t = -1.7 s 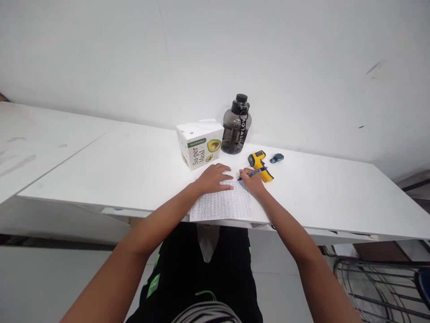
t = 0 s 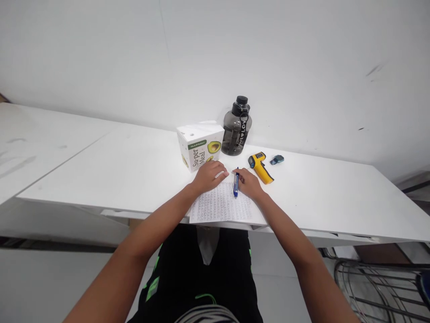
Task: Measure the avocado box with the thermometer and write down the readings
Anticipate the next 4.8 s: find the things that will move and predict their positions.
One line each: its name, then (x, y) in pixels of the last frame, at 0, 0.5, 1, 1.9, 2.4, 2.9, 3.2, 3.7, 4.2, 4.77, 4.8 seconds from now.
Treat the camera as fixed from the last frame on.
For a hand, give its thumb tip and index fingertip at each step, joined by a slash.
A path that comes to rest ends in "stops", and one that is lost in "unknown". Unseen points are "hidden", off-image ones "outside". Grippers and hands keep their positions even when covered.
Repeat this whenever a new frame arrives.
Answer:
white avocado Super Meal box: (200, 145) (200, 145) (202, 145) (211, 152) stops
yellow infrared thermometer: (260, 166) (258, 161) (256, 164) (235, 167) (232, 168) (232, 169) (239, 163) (260, 155) (258, 156) (254, 155) (254, 155)
left hand: (227, 172)/(226, 174) (216, 159)/(201, 144) (204, 150)/(184, 141) (209, 153)/(197, 146) stops
right hand: (239, 179)/(232, 171) (253, 166)/(254, 163) (251, 171)/(258, 167) (236, 182)/(233, 168) (233, 183)/(231, 168) (233, 183)/(232, 169) (237, 177)/(238, 164) (254, 162)/(253, 162) (253, 163)/(252, 160) (249, 165)/(251, 159) (249, 165)/(251, 159)

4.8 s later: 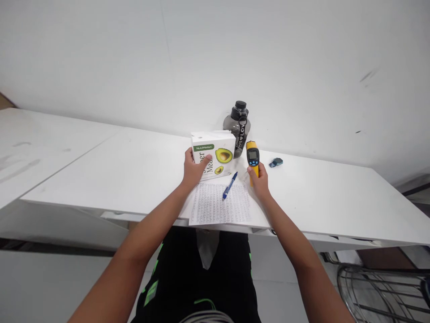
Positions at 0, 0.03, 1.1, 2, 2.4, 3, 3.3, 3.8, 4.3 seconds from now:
white avocado Super Meal box: (213, 155) (213, 155) (202, 149) (205, 151) stops
yellow infrared thermometer: (253, 157) (253, 157) (256, 167) stops
blue pen: (230, 186) (230, 186) (231, 187) (252, 176) (257, 182) (253, 178) stops
left hand: (210, 155)/(197, 149) (210, 155)/(197, 149) (203, 154)/(180, 143) (228, 184)/(228, 181) (232, 191)/(233, 186) stops
right hand: (248, 167)/(250, 162) (248, 167)/(250, 162) (238, 182)/(230, 179) (246, 171)/(248, 167) (241, 173)/(240, 181) (238, 175)/(241, 183) stops

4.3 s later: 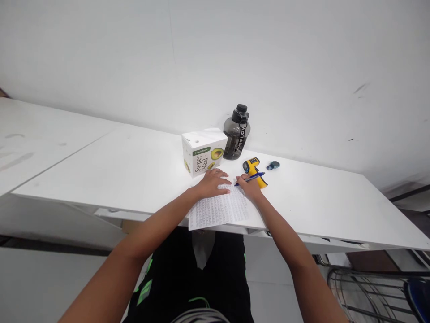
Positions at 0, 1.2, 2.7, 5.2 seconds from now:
yellow infrared thermometer: (253, 170) (253, 170) (250, 163) (260, 159)
blue pen: (250, 179) (251, 178) (230, 184) (230, 184)
right hand: (237, 177)/(241, 185) (239, 175)/(242, 184) (247, 171)/(251, 167) (252, 168)/(252, 166)

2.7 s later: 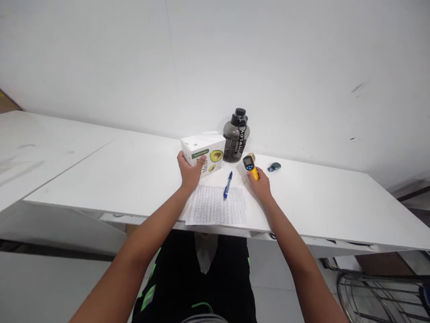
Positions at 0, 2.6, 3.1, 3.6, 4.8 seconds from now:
yellow infrared thermometer: (251, 165) (259, 161) (257, 161) (254, 169) (255, 170)
blue pen: (228, 186) (228, 186) (228, 186) (228, 186) (254, 159)

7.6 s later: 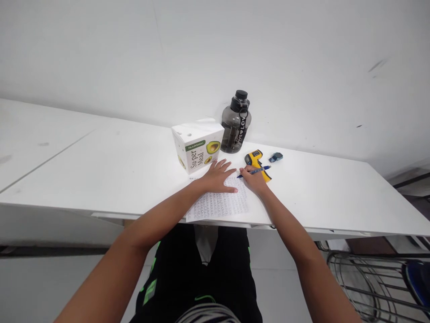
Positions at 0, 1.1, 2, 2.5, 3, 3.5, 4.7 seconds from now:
white avocado Super Meal box: (198, 145) (198, 145) (198, 145) (197, 143) (202, 147) (212, 149) (213, 151)
yellow infrared thermometer: (256, 162) (256, 162) (255, 159) (248, 160) (230, 170) (227, 171) hidden
blue pen: (254, 171) (255, 171) (237, 182) stops
right hand: (240, 167)/(246, 177) (240, 167)/(248, 177) (254, 163)/(261, 157) (245, 170)/(251, 160) (232, 184)/(231, 169) (230, 187)/(229, 170) unknown

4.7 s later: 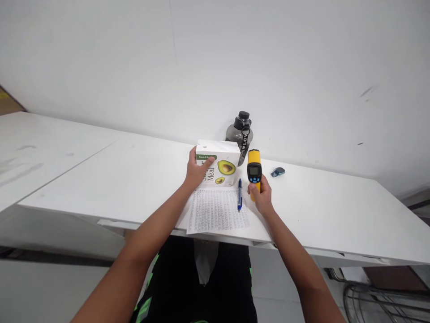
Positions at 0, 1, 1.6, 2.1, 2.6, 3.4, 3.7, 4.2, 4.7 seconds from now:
white avocado Super Meal box: (217, 164) (217, 164) (217, 164) (208, 155) stops
blue pen: (239, 196) (239, 196) (239, 196) (239, 196) (243, 196) (237, 196) (233, 186) (255, 186) (254, 185)
left hand: (213, 157)/(201, 147) (213, 158)/(201, 146) (214, 158)/(201, 147) (208, 156)/(186, 143) (228, 178)/(225, 166) (235, 203)/(235, 180) (231, 203)/(234, 183) (236, 200)/(239, 187) (237, 200)/(240, 186)

